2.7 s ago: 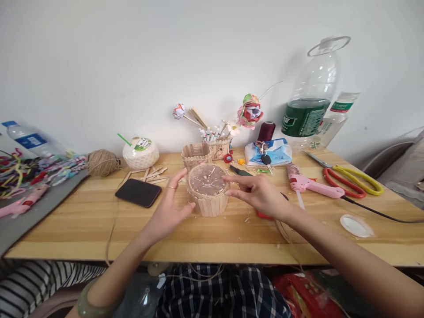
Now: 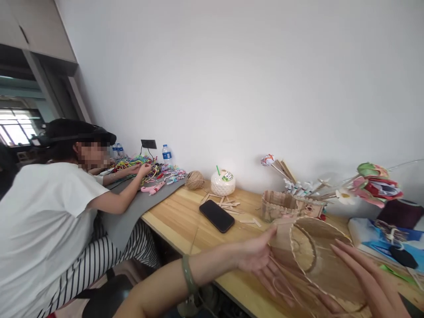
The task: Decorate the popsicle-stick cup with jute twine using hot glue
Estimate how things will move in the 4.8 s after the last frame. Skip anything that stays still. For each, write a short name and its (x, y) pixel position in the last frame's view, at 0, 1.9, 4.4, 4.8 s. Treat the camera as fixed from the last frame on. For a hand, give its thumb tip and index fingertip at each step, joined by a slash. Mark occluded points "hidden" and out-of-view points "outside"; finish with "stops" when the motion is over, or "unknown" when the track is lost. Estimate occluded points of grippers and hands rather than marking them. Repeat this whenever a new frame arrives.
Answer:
popsicle-stick cup: (318, 261) (291, 264) outside (276, 248)
jute twine strand: (285, 284) outside outside outside
left hand: (273, 222)/(292, 279) (293, 210)/(292, 203) outside/(277, 253) (291, 300)/(243, 218)
right hand: (312, 278)/(323, 243) (295, 270)/(292, 249) unknown

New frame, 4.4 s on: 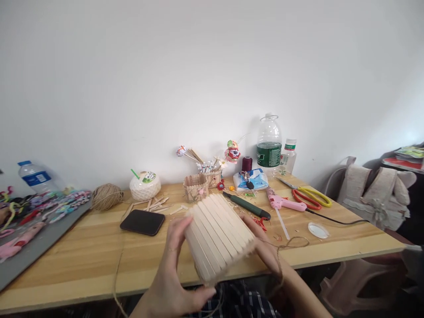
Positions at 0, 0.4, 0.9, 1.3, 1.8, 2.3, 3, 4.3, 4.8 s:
popsicle-stick cup: (219, 237) (189, 215) (189, 238) (213, 237) (219, 227) (218, 225) stops
jute twine strand: (285, 249) (220, 290) (227, 260) (235, 252) (244, 243) (219, 243) (225, 237) (226, 236) (232, 234)
left hand: (208, 283)/(188, 218) (198, 244)/(161, 207) (184, 250)/(169, 237) (211, 271)/(196, 252) (192, 228)/(200, 226) (203, 226)/(214, 222) (205, 234)/(214, 223) (209, 235)/(212, 225) (208, 234)/(211, 225)

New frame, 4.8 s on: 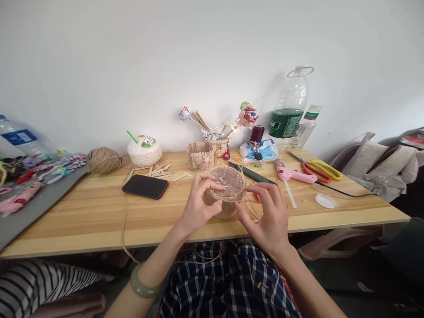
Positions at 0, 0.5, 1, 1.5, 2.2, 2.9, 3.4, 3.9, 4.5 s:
jute twine strand: (248, 201) (230, 200) (226, 199) (223, 198) (223, 197) (249, 203) (254, 219) (254, 219) (240, 218)
left hand: (219, 200)/(222, 191) (218, 202)/(222, 191) (221, 199)/(223, 191) (216, 197)/(222, 190) (215, 195)/(223, 190) (211, 195)/(220, 182) unknown
right hand: (239, 201)/(242, 192) (231, 199)/(235, 202) (230, 199)/(232, 203) (228, 198)/(233, 202) (225, 195)/(233, 201) (254, 195)/(252, 195) (310, 180)/(307, 178) (301, 178)/(295, 174) (248, 229)/(244, 228)

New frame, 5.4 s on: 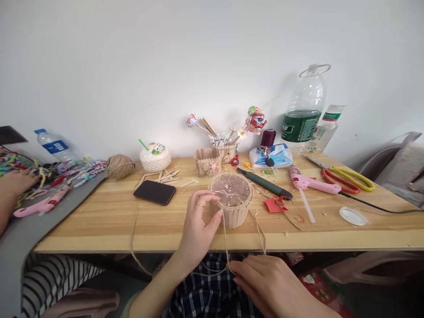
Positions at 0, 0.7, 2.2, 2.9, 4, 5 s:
pink hot glue gun: (310, 183) (310, 183) (353, 242) (317, 264) (319, 259) (325, 244)
jute twine strand: (227, 252) (262, 215) (260, 286) stops
left hand: (216, 209)/(219, 201) (218, 201)/(223, 205) (237, 221)/(213, 184) (246, 223)/(218, 189) stops
right hand: (239, 272)/(227, 274) (286, 222)/(277, 227) (324, 242)/(311, 221) (300, 273)/(301, 250) (297, 262)/(313, 254) (302, 247)/(318, 246)

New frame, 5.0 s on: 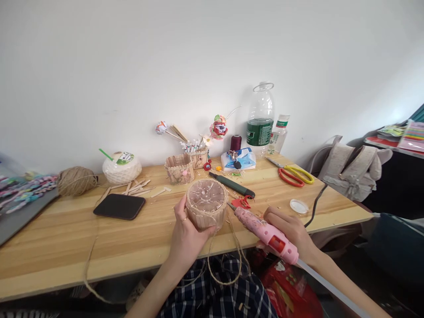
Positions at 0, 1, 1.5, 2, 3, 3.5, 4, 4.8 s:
popsicle-stick cup: (207, 205) (207, 205) (196, 208) stops
pink hot glue gun: (267, 234) (263, 216) (269, 186) stops
jute twine strand: (225, 284) (225, 284) (225, 284) (194, 246) (217, 218) (219, 214) (219, 206) (220, 197)
left hand: (211, 224)/(185, 197) (212, 225)/(185, 196) (193, 228)/(173, 191) (177, 226)/(188, 219) (179, 227)/(192, 218) (182, 232)/(200, 222) stops
right hand: (255, 240)/(268, 236) (251, 220)/(264, 220) (276, 185)/(275, 178) (195, 270)/(192, 249) (220, 218)/(219, 226) (219, 213)/(223, 218) (219, 203)/(223, 210) (214, 202)/(221, 202)

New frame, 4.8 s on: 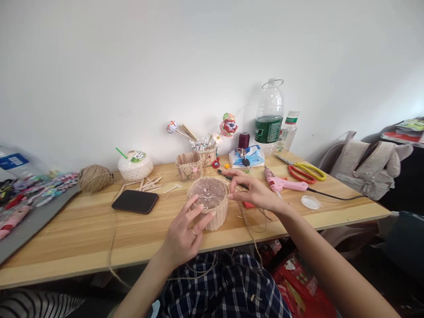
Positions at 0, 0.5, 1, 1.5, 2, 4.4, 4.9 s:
popsicle-stick cup: (208, 202) (204, 200) (202, 200) (205, 203) (204, 205) (196, 207) (196, 206)
jute twine strand: (232, 193) (251, 236) stops
left hand: (195, 223)/(215, 215) (176, 216)/(184, 204) (186, 198)/(186, 183) (192, 212)/(187, 180) (196, 211)/(195, 182) (205, 227)/(174, 194) (204, 226)/(180, 196)
right hand: (227, 197)/(234, 197) (216, 203)/(222, 186) (214, 203)/(213, 191) (210, 210)/(212, 190) (209, 208)/(210, 190) (293, 188)/(288, 185) unknown

